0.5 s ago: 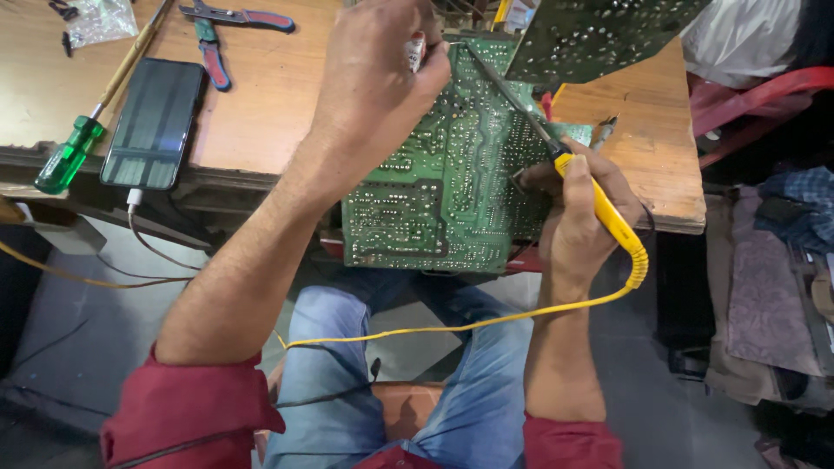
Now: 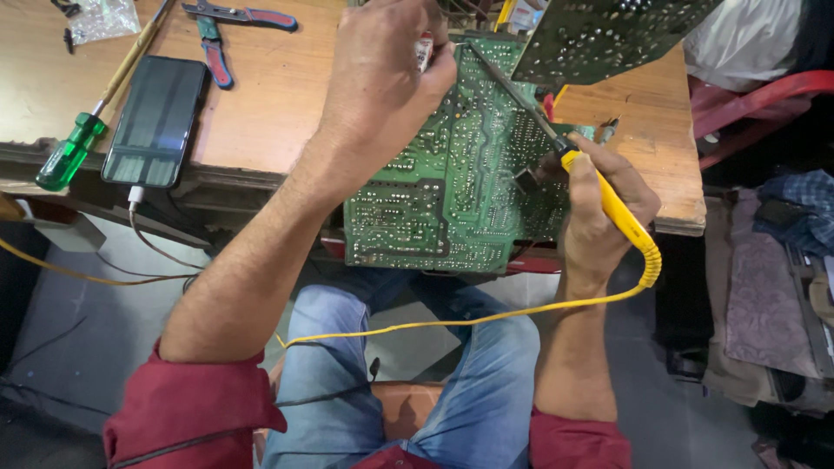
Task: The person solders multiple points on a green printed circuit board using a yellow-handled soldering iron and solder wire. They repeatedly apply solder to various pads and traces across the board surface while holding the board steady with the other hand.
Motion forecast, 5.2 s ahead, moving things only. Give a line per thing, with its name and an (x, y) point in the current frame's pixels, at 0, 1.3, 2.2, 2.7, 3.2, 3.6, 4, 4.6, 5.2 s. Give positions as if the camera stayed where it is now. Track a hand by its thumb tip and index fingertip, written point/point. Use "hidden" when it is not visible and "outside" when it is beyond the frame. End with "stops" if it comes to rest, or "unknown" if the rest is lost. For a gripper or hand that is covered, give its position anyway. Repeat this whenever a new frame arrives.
yellow-handled soldering iron: (568, 156) (575, 155) (575, 153) (580, 154) (583, 159) (572, 162) (558, 169) (554, 169) (548, 173)
left hand: (445, 46)/(431, 42) (448, 48)/(435, 47) (451, 45)/(433, 45) (446, 50)/(433, 43) (443, 55)/(432, 48) (442, 58)/(433, 53) (446, 58)/(439, 53) stops
right hand: (585, 159)/(577, 138) (598, 154)/(573, 145) (596, 153)/(573, 148) (603, 155)/(576, 149) (609, 158)/(582, 157) (593, 163)/(572, 157) (575, 172)/(563, 161) (569, 172)/(559, 160) (560, 172)/(553, 160)

